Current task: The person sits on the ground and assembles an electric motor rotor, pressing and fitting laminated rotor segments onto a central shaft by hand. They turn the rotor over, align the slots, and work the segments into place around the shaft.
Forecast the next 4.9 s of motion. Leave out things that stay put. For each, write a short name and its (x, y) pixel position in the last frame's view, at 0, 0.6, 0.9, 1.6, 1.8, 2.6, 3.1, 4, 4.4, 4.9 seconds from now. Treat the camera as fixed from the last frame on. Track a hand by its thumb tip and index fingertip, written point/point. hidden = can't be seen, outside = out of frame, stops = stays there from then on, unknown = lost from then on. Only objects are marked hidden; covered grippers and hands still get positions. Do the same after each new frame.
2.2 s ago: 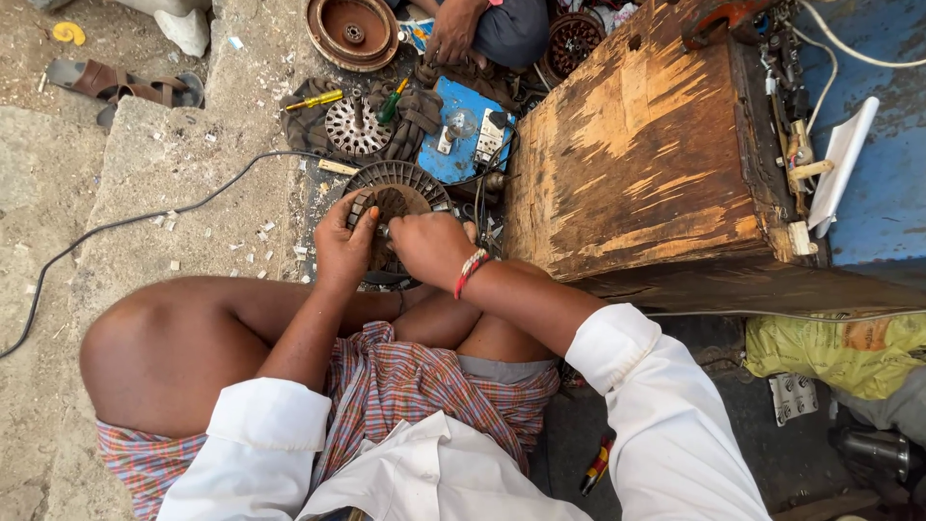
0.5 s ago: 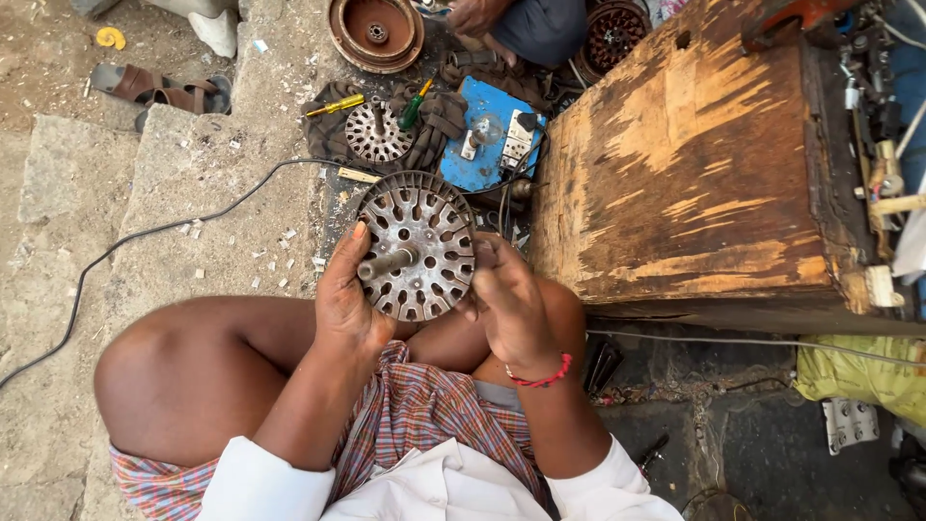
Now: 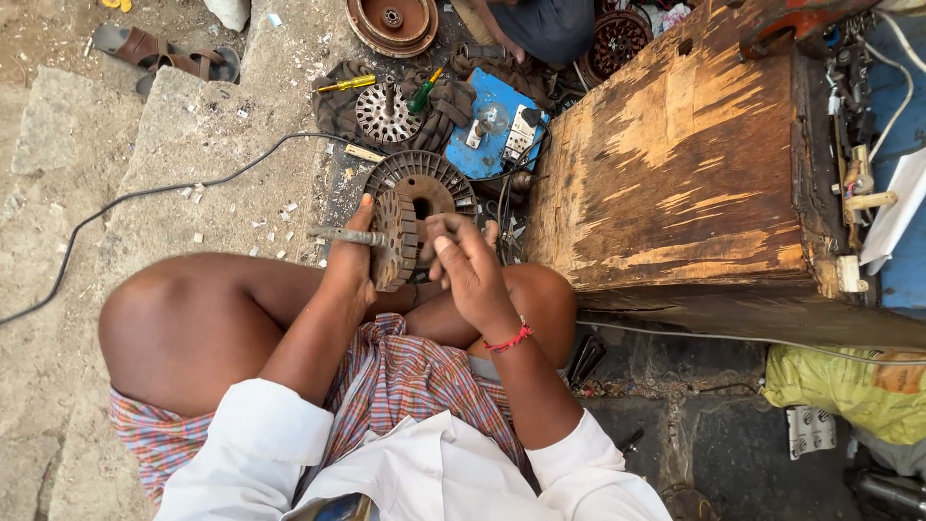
slotted metal motor rotor with shaft: (392, 240) (391, 256) (396, 258) (402, 268) (396, 262) (399, 265) (416, 207) (432, 205) (431, 199) (423, 201)
left hand: (367, 197)/(399, 205) (381, 204)/(403, 219) (385, 207)/(404, 223) (401, 217)/(416, 226) (395, 214)/(415, 226) (393, 211)/(417, 226) (396, 163)/(409, 177) (417, 207)/(417, 192) (429, 212)/(418, 183) (435, 234)/(414, 160)
right hand: (439, 239)/(433, 224) (428, 238)/(401, 228) (432, 240)/(405, 231) (445, 243)/(406, 227) (427, 257)/(394, 250) (442, 257)/(418, 243) (433, 195)/(441, 162) (448, 186)/(445, 172) (445, 185)/(448, 163) (427, 208)/(430, 204)

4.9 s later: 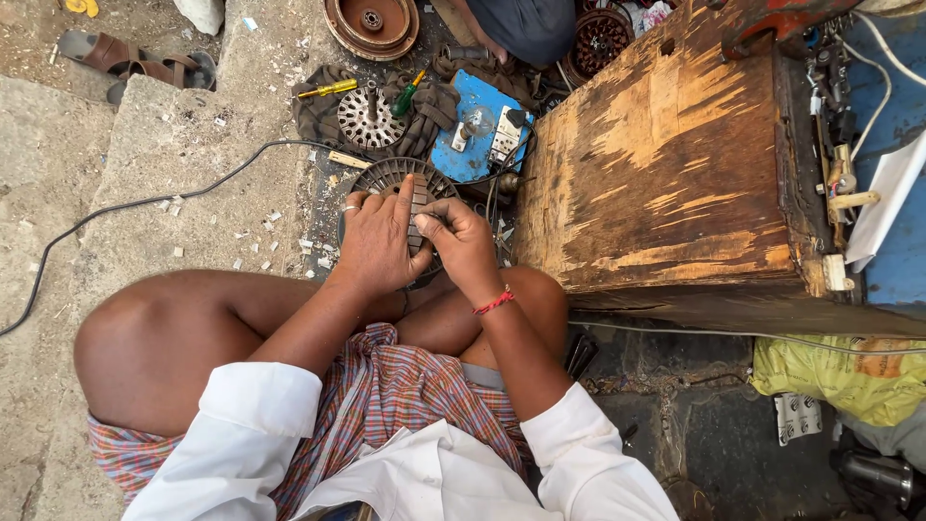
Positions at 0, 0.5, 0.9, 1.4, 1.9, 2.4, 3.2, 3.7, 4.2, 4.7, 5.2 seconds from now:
slotted metal motor rotor with shaft: (414, 216) (417, 218) (421, 220) (427, 218) stops
left hand: (427, 248)/(404, 174) (431, 242)/(403, 172) (439, 250)/(410, 176) (442, 248)/(412, 176) (441, 245)/(413, 177) (440, 245)/(418, 172) (446, 249)/(420, 180) (440, 242)/(419, 175) (443, 240)/(418, 175) (449, 249)/(427, 182) (445, 251)/(425, 183)
right hand: (418, 222)/(421, 219) (417, 208)/(424, 211) (427, 203)/(431, 207) (428, 205)/(435, 210) (430, 204)/(433, 210) (438, 207)/(446, 209) (434, 195)/(442, 198) (431, 205)/(439, 210) (424, 210)/(433, 215) (434, 193)/(439, 196) (433, 190)/(442, 194)

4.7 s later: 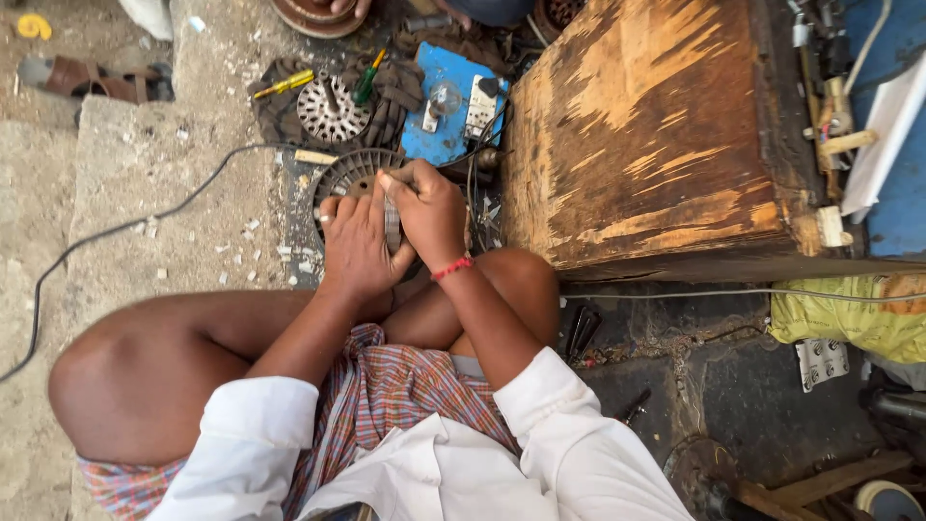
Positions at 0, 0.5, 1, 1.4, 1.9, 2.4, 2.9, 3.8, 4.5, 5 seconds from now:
left hand: (413, 244)/(379, 176) (411, 246)/(378, 177) (406, 233)/(375, 165) (407, 231)/(374, 165) (411, 230)/(374, 164) (410, 224)/(375, 171) (420, 232)/(378, 168) (412, 237)/(377, 197) (415, 240)/(382, 201) (420, 248)/(389, 209)
right hand: (387, 187)/(395, 190) (385, 185)/(396, 187) (385, 196)/(395, 198) (383, 193)/(395, 197) (382, 196)/(393, 199) (379, 200)/(386, 201) (393, 168)/(398, 169) (398, 220)/(409, 215) (392, 180)/(402, 185) (396, 176)/(410, 181)

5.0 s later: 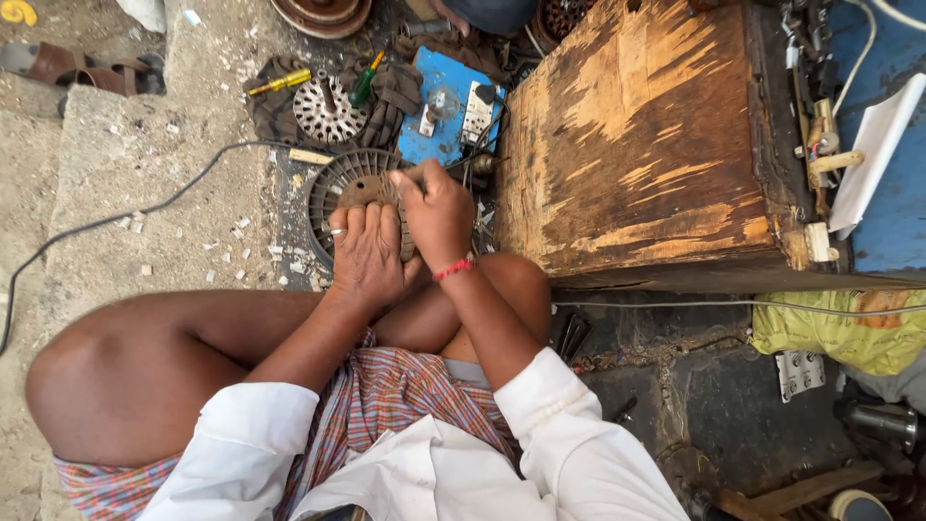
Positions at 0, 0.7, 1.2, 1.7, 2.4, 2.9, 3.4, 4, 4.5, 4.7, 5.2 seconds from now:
slotted metal motor rotor with shaft: (401, 220) (397, 212) (405, 217) (396, 214) (394, 208) (392, 209) (401, 214) (395, 209) stops
left hand: (418, 254)/(389, 214) (416, 245)/(387, 207) (420, 249)/(390, 206) (414, 251)/(388, 207) (410, 232)/(386, 200) (415, 237)/(386, 199) (414, 245)/(386, 201) (405, 229)/(383, 188) (404, 226)/(374, 186) (408, 236)/(377, 187) (407, 245)/(377, 193)
right hand: (397, 182)/(411, 187) (397, 192)/(410, 196) (398, 178)/(412, 186) (399, 173)/(414, 178) (390, 210)/(405, 214) (392, 204)/(405, 206) (397, 181)/(407, 187) (391, 195)/(402, 198) (390, 219)/(396, 219) (414, 204)/(410, 205) (450, 220)/(444, 216)

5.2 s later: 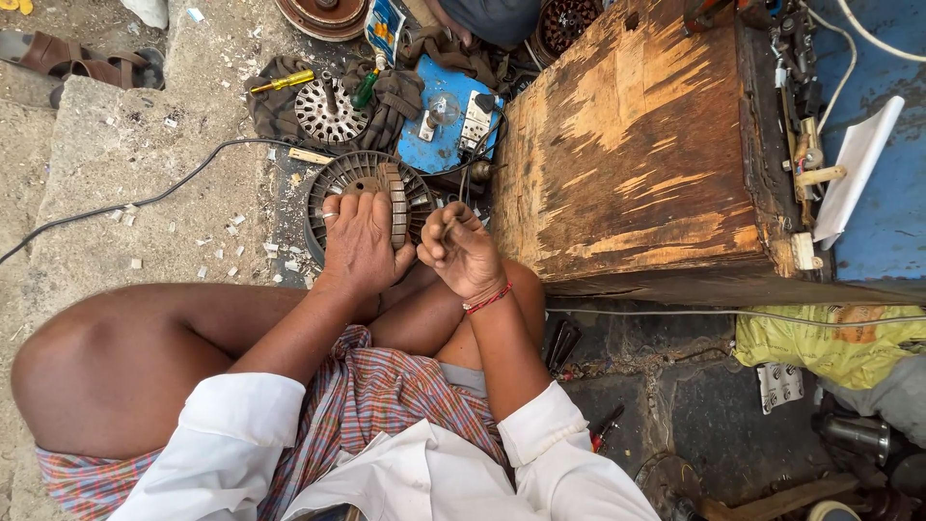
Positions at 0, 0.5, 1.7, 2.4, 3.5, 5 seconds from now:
left hand: (409, 247)/(382, 195) (414, 252)/(391, 209) (415, 249)/(390, 213) (417, 256)/(394, 217) (409, 242)/(386, 201) (406, 237)/(384, 193)
right hand: (454, 223)/(447, 218) (457, 215)/(451, 214) (415, 231)/(421, 235) (423, 221)/(427, 221) (398, 232)/(412, 240) (393, 201)/(403, 209)

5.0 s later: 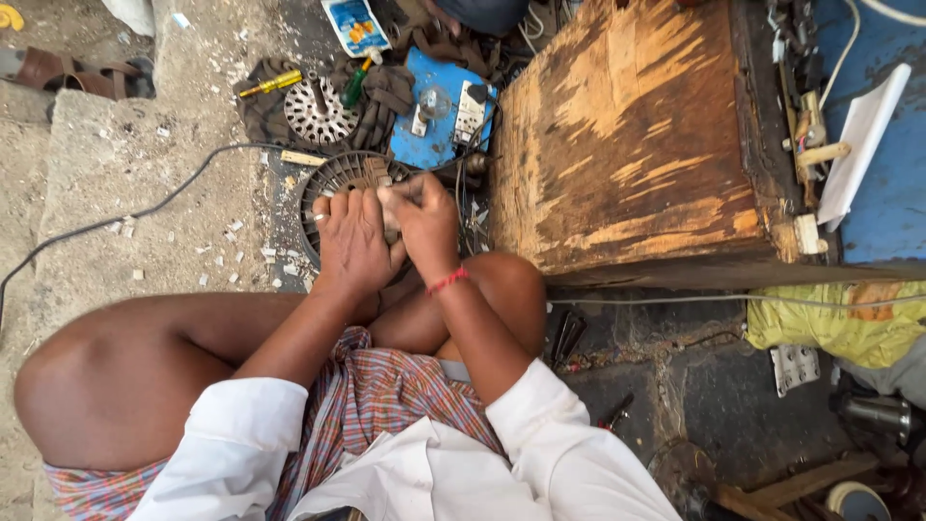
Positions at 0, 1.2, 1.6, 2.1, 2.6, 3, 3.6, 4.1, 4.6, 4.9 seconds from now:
left hand: (399, 236)/(374, 193) (405, 236)/(372, 187) (400, 239)/(372, 190) (395, 232)/(368, 197) (395, 232)/(367, 196) (410, 230)/(356, 177) (400, 227)/(358, 165) (399, 235)/(359, 173) stops
right hand: (383, 200)/(394, 208) (383, 192)/(394, 200) (384, 174)/(397, 180) (381, 191)/(394, 189) (395, 196)/(408, 197) (386, 222)/(395, 223) (383, 211)/(394, 217) (383, 200)/(394, 208) (383, 195)/(394, 205) (386, 202)/(397, 210)

